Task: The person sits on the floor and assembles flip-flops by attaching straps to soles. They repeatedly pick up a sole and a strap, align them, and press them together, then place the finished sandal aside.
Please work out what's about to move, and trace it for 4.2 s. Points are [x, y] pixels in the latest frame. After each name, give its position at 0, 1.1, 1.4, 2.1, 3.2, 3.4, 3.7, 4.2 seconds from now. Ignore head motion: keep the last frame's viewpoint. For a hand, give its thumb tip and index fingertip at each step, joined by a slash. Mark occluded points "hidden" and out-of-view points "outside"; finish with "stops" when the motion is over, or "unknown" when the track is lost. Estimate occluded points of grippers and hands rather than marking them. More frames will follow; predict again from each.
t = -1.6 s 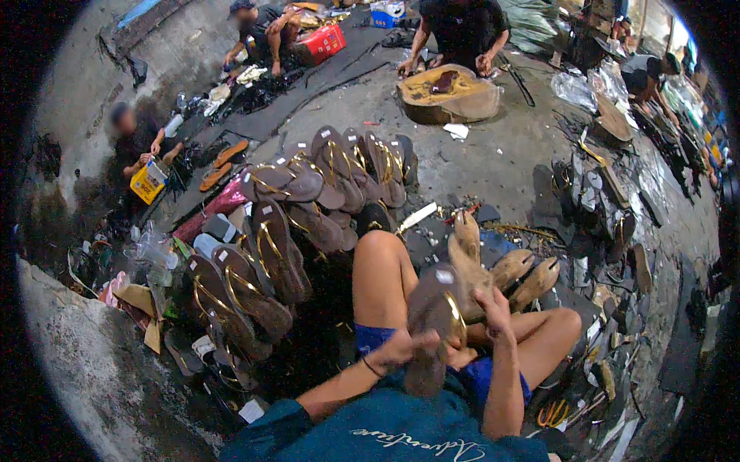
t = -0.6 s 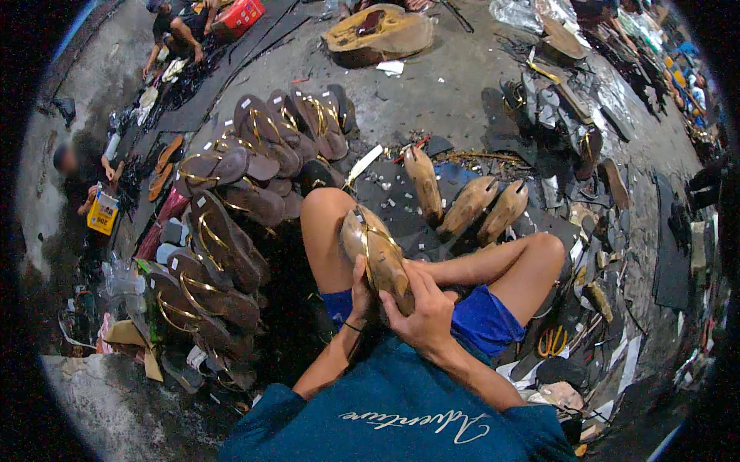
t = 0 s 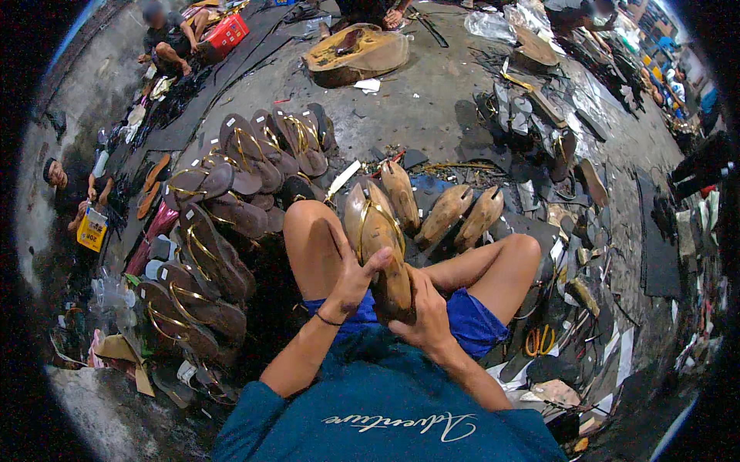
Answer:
brown flip-flop with gold straps: [376, 254] [424, 272] [431, 318] [449, 283] [286, 218] [328, 250] [355, 248] hidden
wooden shoe last: [379, 245] [439, 301] [453, 343] [468, 315] [390, 242] stops
left hand: [383, 249]/[356, 222] [403, 302]/[391, 267] [406, 342]/[408, 351] [397, 323]/[416, 315] [258, 202]/[297, 181] [304, 222]/[344, 209] [339, 266]/[328, 229] [219, 195]/[201, 175]
right hand: [383, 320]/[409, 265] [457, 337]/[417, 285] [489, 350]/[445, 318] [456, 321]/[455, 280] [403, 255]/[406, 234] [393, 221]/[398, 200] [371, 215]/[370, 198] [455, 190]/[464, 177]

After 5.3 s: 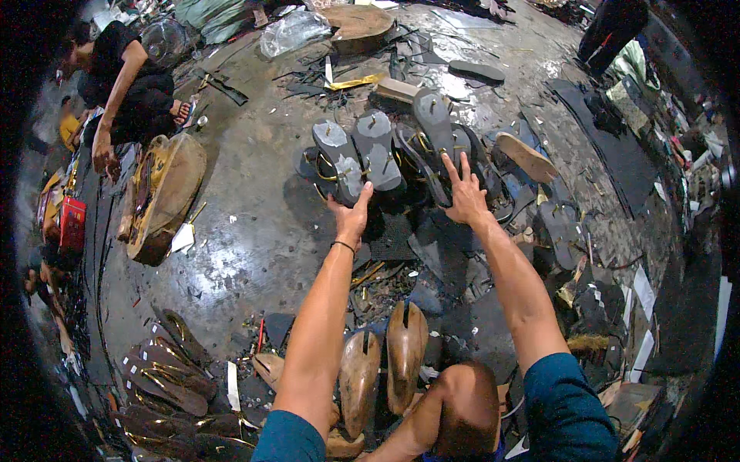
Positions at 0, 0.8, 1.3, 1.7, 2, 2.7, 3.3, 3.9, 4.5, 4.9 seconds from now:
wooden shoe last: [272, 372] [272, 372] [272, 372] [272, 372] [272, 372] [272, 372] [295, 412] outside outside outside
brown flip-flop with gold straps: hidden hidden hidden [497, 222] outside outside outside outside outside outside
stack of dark strapped soles: [350, 159] [310, 302] stops
stack of dark strapped soles: [439, 144] [428, 184] [411, 222] [406, 235] stops
left hand: [367, 188]/[330, 195] [294, 350]/[284, 342] [254, 355]/[226, 355] [325, 361]/[299, 334] outside/[304, 445] outside outside outside outside outside
right hand: [447, 212]/[445, 156] [413, 265]/[404, 240] [464, 244]/[475, 228] [511, 278]/[512, 255] outside/[396, 451] outside [314, 417]/[315, 404] outside outside outside

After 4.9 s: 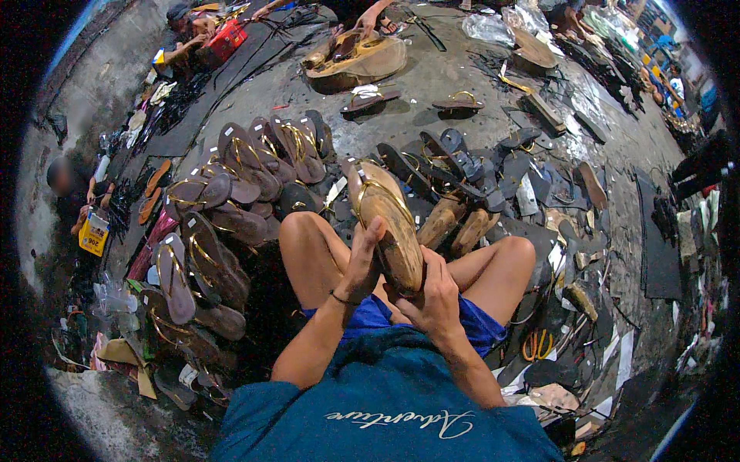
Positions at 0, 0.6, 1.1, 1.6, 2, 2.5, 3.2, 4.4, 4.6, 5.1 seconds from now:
wooden shoe last: [388, 228] [385, 310] [382, 252] [459, 325] [463, 342] [485, 340] [417, 284] [400, 214] stops
brown flip-flop with gold straps: [376, 225] [411, 293] [390, 242] [441, 308] [443, 317] [472, 300] [399, 266] [357, 114] stops
brown flip-flop with gold straps: [367, 180] [367, 180] [367, 180] [367, 180] [367, 180] [367, 180] [367, 180] [363, 171] [340, 212] [368, 313]
left hand: [374, 217]/[393, 210] [327, 371]/[386, 294] [402, 288]/[358, 237] [414, 304]/[408, 311] [408, 353]/[403, 372] [408, 338]/[419, 329] [368, 310]/[370, 286] [352, 192]/[345, 188] [329, 205]/[325, 194] [362, 345]/[371, 323]
right hand: [391, 297]/[426, 245] [430, 342]/[406, 345] [398, 340]/[425, 280] [493, 340]/[448, 291] [504, 365]/[457, 330] [468, 342]/[456, 284] [397, 309]/[417, 273] [362, 206]/[369, 191] [370, 286]/[375, 249] [405, 349]/[385, 318]

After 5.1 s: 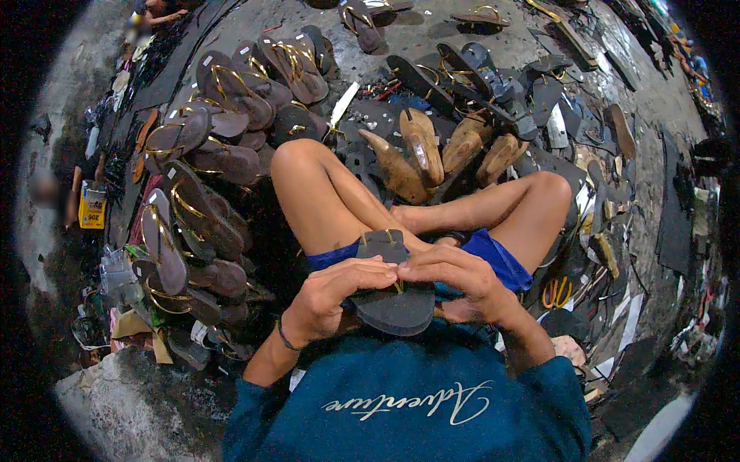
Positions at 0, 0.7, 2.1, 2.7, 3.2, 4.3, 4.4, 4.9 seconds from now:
wooden shoe last: [464, 144] [462, 143] [405, 184] [408, 266] [436, 250] [506, 277] [493, 263] [430, 202]
brown flip-flop with gold straps: [390, 283] [391, 247] [391, 185] [449, 251] [439, 221] [489, 241] [458, 206] [399, 185]
left hand: [379, 304]/[389, 278] [390, 253]/[401, 233] [395, 170]/[407, 160] [339, 361]/[397, 241] [410, 345]/[414, 229] [417, 301]/[441, 256] [397, 279]/[401, 236] [375, 241]/[377, 199]
right hand: [429, 305]/[407, 272] [451, 147]/[465, 143] [403, 263]/[445, 198] [447, 294]/[415, 290] [443, 301]/[418, 276] [488, 333]/[478, 244] [449, 301]/[459, 227] [429, 254]/[454, 194]

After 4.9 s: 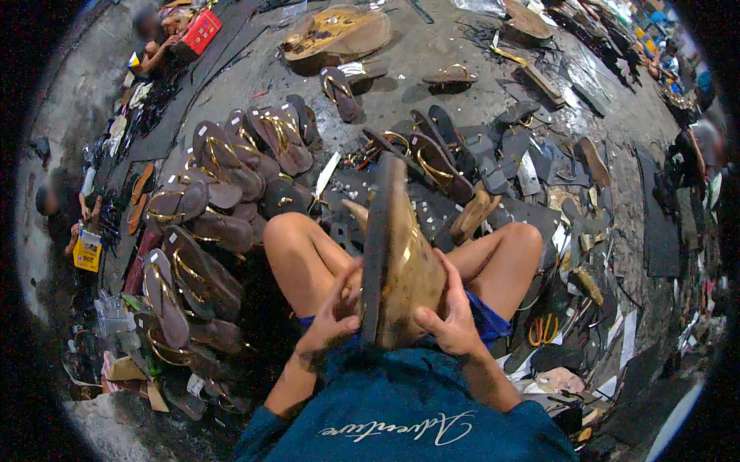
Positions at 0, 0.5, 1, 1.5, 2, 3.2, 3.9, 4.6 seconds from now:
wooden shoe last: [356, 213] [356, 213] [356, 213] [356, 213] [356, 213] [376, 229] [424, 266] [355, 287]
wooden shoe last: [407, 266] [447, 254] [450, 202] stops
brown flip-flop with gold straps: [377, 254] [346, 211] [382, 178] [315, 110] stops
brown flip-flop with gold straps: [439, 167] [439, 167] [446, 160] [406, 191] [375, 323] [348, 293] [342, 237] [336, 291]
left hand: [358, 303]/[359, 266] [312, 188]/[362, 175] [382, 187]/[386, 179] [375, 188]/[364, 173] [371, 345]/[380, 322] [352, 293]/[360, 273] [330, 231]/[341, 228] [310, 278]/[364, 256]
right hand: [406, 313]/[428, 258] [459, 265]/[468, 244] [459, 188]/[467, 175] [449, 233]/[446, 221] [416, 350]/[397, 319] [376, 248]/[373, 223] [464, 284]/[440, 278] [380, 326]/[391, 291]

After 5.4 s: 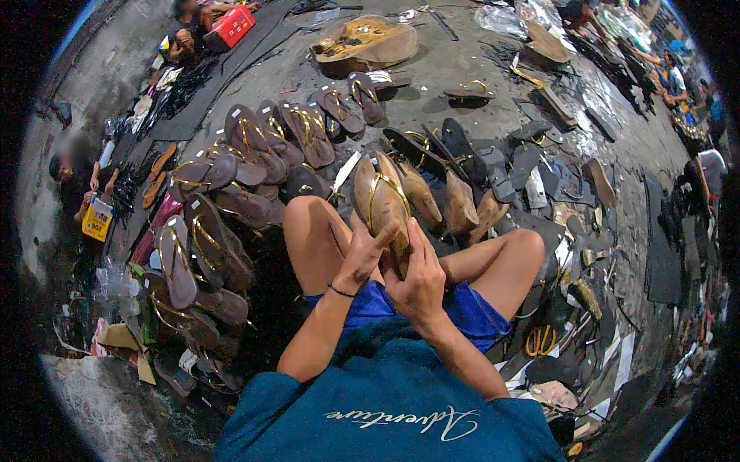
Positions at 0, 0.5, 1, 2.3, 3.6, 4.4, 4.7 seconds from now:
wooden shoe last: [383, 208] [391, 236] [388, 294] [486, 336] [394, 221] [387, 204] [387, 204]
brown flip-flop with gold straps: [376, 210] [397, 226] [412, 278] [483, 298] [358, 188] [330, 117] [330, 117]
brown flip-flop with gold straps: [414, 151] [414, 151] [414, 151] [414, 151] [414, 151] [389, 161] [387, 215]
left hand: [386, 218]/[372, 203] [383, 232]/[399, 224] [334, 385]/[384, 268] [413, 347]/[418, 354] [337, 175]/[361, 171] [360, 162]/[343, 158] [373, 229]/[371, 209]
right hand: [383, 263]/[414, 221] [404, 293]/[415, 260] [423, 339]/[414, 357] [478, 368]/[459, 317] [405, 252]/[417, 223] [406, 220]/[403, 204] [420, 282]/[433, 245]

